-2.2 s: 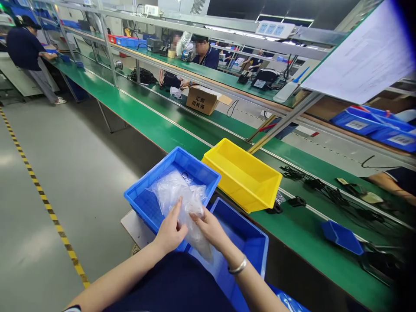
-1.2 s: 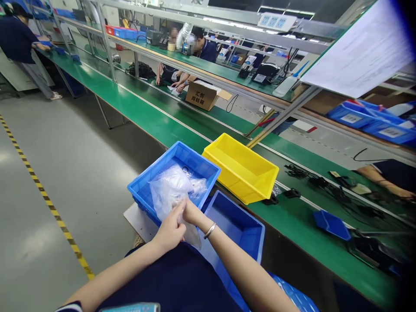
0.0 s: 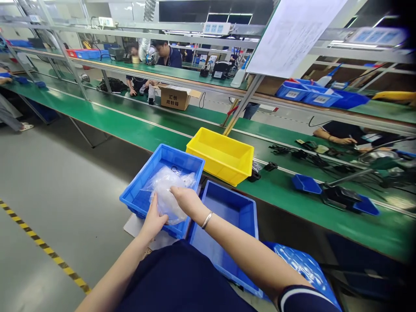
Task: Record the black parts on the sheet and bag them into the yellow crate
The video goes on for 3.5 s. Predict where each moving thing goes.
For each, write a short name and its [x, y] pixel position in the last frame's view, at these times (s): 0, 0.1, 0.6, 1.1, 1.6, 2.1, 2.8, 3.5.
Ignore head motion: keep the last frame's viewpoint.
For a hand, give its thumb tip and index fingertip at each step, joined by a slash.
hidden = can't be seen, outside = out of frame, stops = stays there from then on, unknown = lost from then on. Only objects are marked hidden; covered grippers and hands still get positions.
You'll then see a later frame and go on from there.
large clear plastic bag: [170, 201] [170, 199] [171, 203] [171, 202] [171, 198] [172, 198] [175, 192] [178, 190]
left hand: [167, 215]/[155, 193] [166, 214]/[155, 192] [160, 209]/[153, 187] [161, 205]/[154, 184] [162, 203]/[155, 183] [163, 203]/[156, 182] [164, 202]/[157, 181] [167, 201]/[158, 180]
right hand: [174, 195]/[172, 195] [174, 194]/[173, 197] [172, 194]/[170, 195] [176, 200]/[175, 192] [171, 179]/[176, 187] [173, 172]/[174, 178] [173, 170]/[175, 177] [192, 188]/[198, 197]

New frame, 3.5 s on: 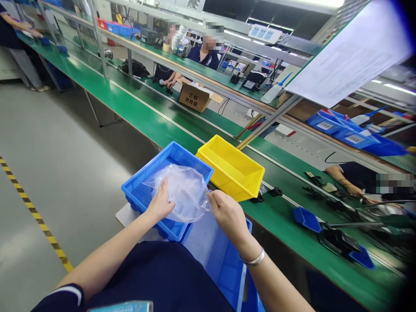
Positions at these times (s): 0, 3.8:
large clear plastic bag: [187, 195] [221, 218]
left hand: [172, 203]/[166, 179] [191, 183]/[197, 179]
right hand: [205, 198]/[209, 209] [235, 227]/[232, 232]

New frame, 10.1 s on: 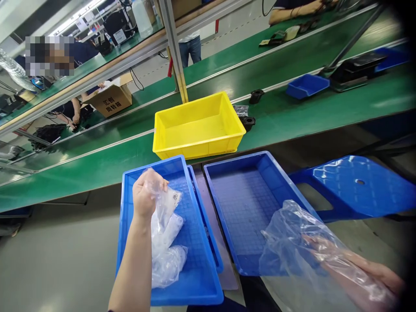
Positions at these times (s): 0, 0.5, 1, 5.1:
large clear plastic bag: hidden [309, 262] [309, 268] outside
small zip bag of beige parts: [166, 201] [168, 177] [151, 174] outside
left hand: [151, 173]/[157, 188] [151, 167]/[159, 175] [116, 170]/[129, 160] outside

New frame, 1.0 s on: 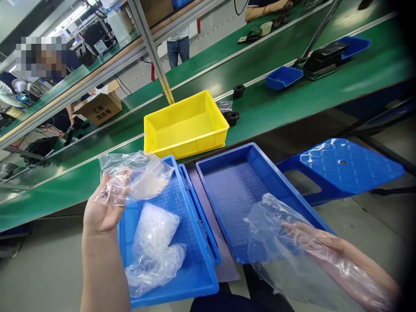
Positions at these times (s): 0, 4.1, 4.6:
large clear plastic bag: [289, 247] outside [392, 119]
small zip bag of beige parts: [140, 177] outside hidden
left hand: [104, 177]/[117, 166] outside [364, 130]/[336, 113]

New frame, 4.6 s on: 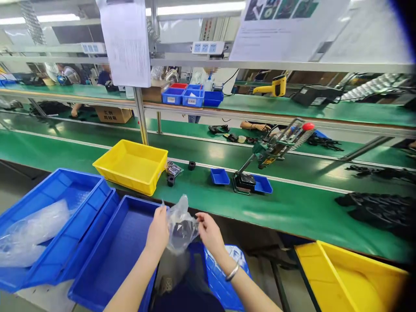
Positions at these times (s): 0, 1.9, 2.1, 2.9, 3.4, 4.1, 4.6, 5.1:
large clear plastic bag: [181, 227] hidden [182, 173] [179, 177] [180, 173] [179, 174] stops
black cylindrical part: [192, 166] [192, 166] [194, 164] [182, 170] [173, 175] [172, 176] [173, 175] hidden
small clear bag for thin black parts: [174, 169] [174, 169] [174, 169] [174, 169] [172, 167] [173, 173] [184, 174] [189, 173]
right hand: [198, 223]/[194, 214] [188, 165]/[185, 166] [194, 163]/[191, 158] unknown

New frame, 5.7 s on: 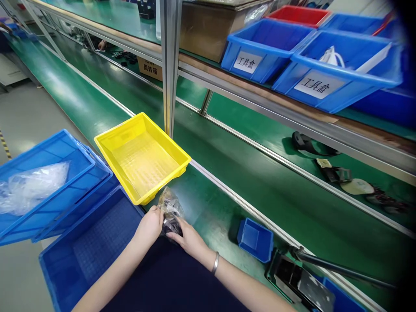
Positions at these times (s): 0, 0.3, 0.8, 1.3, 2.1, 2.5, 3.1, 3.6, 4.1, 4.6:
large clear plastic bag: [170, 218] [168, 222] [163, 226] [161, 226] [165, 229] [165, 231] [167, 220] [174, 211] [179, 205] [175, 218]
small zip bag of beige parts: [168, 201] [166, 199] [163, 201] [160, 199] [160, 201] [162, 200] [159, 203] [169, 185] [146, 193] [166, 202]
small clear bag for thin black parts: [174, 224] [171, 225] [166, 224] [167, 223] [216, 210] [203, 266] [207, 257] [208, 256] [208, 242] [214, 218]
left hand: [162, 211]/[163, 219] [160, 208]/[160, 215] [155, 207]/[157, 213] [156, 203]/[157, 209] [153, 203]/[155, 208] [157, 215]/[158, 224] [151, 212]/[150, 223] [166, 193]/[167, 202] [146, 192]/[148, 188] [152, 215]/[154, 213]
right hand: [168, 234]/[170, 216] [172, 223]/[174, 228] [175, 231]/[176, 235] [174, 213]/[181, 222] [266, 196]/[265, 202] [175, 231]/[178, 233] [187, 208]/[191, 224] [191, 211]/[194, 226] [194, 206]/[198, 222] [251, 195]/[253, 193]

